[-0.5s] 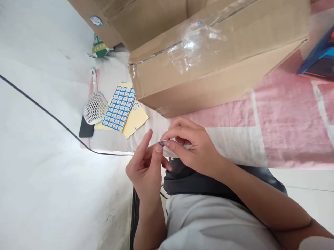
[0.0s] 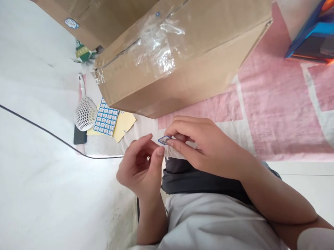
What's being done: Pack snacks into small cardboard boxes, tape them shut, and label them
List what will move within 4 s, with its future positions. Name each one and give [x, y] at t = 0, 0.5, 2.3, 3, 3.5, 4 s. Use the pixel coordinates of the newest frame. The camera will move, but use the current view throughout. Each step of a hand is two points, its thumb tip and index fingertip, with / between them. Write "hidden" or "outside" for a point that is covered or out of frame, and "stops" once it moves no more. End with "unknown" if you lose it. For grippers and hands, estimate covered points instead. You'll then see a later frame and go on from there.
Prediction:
small blue-bordered label: [164, 140] [176, 135] [217, 116] [238, 70] [229, 76] [224, 89]
small long cardboard box: [180, 56] [180, 56] [180, 56] [157, 76] [162, 66] [163, 71]
left hand: [160, 143]/[154, 138] [171, 138]/[169, 142] [170, 119]/[178, 129] [116, 86]/[121, 67] [121, 82]/[129, 65] [121, 78]/[129, 62]
right hand: [167, 141]/[170, 148] [183, 126]/[187, 140] [222, 107]/[230, 119] [255, 55]/[245, 69] [230, 78]/[234, 70] [219, 90]/[232, 63]

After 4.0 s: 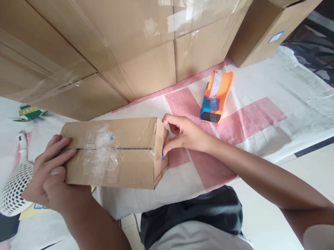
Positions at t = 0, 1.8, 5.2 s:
small blue-bordered label: [164, 154] hidden [285, 10]
small long cardboard box: [115, 153] [285, 18] hidden
small long cardboard box: [11, 94] [11, 94] [145, 142]
left hand: [72, 168]/[81, 155] [156, 154]/[165, 148] unknown
right hand: [160, 158]/[166, 134] [252, 62]/[306, 30] [163, 145]/[159, 90]

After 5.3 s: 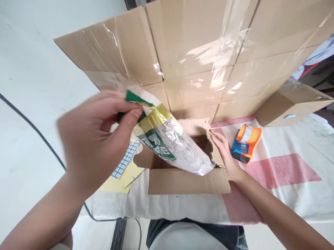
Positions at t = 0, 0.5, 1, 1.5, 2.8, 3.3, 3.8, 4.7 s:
blue-bordered label sheet: [125, 158] [125, 158] [125, 158] [125, 158] [102, 197] [108, 231] [123, 224] [129, 230]
small long cardboard box: [185, 165] [185, 164] [187, 161] [185, 162] [187, 148] stops
green and clear snack bag: hidden [182, 159] [184, 153] [188, 157] [189, 147] stops
small blue-bordered label: hidden hidden hidden hidden [124, 158] [135, 190] [136, 197] [136, 197]

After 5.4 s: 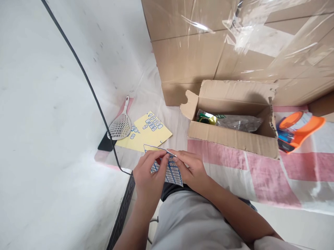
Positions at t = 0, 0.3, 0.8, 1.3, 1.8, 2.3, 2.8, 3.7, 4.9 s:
blue-bordered label sheet: [170, 169] [171, 175] [180, 183] [193, 184] [227, 190] [261, 184] [262, 175] [195, 185] [138, 109]
small blue-bordered label: [171, 154] [174, 158] [186, 171] [192, 176] [208, 188] [219, 190] [214, 188] [170, 184] [141, 189]
left hand: [165, 154]/[167, 154] [168, 158]/[171, 161] [177, 172]/[182, 173] [185, 174]/[187, 175] [201, 187]/[205, 191] [213, 187]/[220, 188] [210, 187]/[216, 192] [166, 185]/[168, 188] [138, 190]/[140, 191]
right hand: [175, 159]/[164, 151] [175, 155]/[171, 162] [183, 167]/[189, 173] [190, 171]/[194, 178] [206, 180]/[213, 187] [219, 179]/[223, 187] [218, 172]/[222, 183] [194, 168]/[192, 163] [133, 125]/[133, 118]

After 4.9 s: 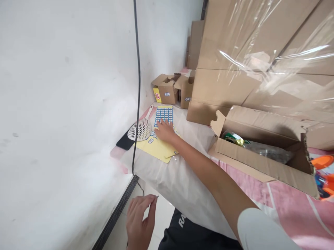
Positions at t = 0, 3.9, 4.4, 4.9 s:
small long cardboard box: [264, 151] [256, 168] [262, 165] [252, 164]
right hand: [154, 130]/[155, 125] [280, 211]/[281, 164] [297, 181]/[293, 159] [300, 168]/[285, 162]

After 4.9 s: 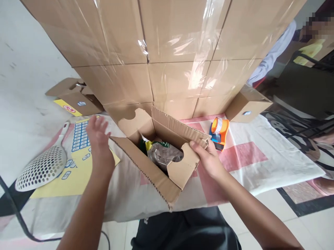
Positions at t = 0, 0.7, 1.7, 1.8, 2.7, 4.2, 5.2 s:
small long cardboard box: [159, 154] [166, 157] [172, 132] stops
orange and blue tape dispenser: [219, 132] [219, 132] [222, 136] [224, 136] [232, 133] [231, 136] [239, 132]
left hand: [105, 135]/[109, 116] [151, 135]/[155, 130] [195, 144]/[194, 136] [204, 149]/[206, 144] [234, 150]/[227, 152] [229, 153]/[225, 161] [226, 155]/[230, 158]
right hand: [190, 140]/[186, 138] [219, 143]/[211, 136] [230, 132]/[224, 136] [233, 134]/[227, 139] [238, 134]/[237, 141] [241, 131]/[237, 141] [253, 136]/[246, 140]

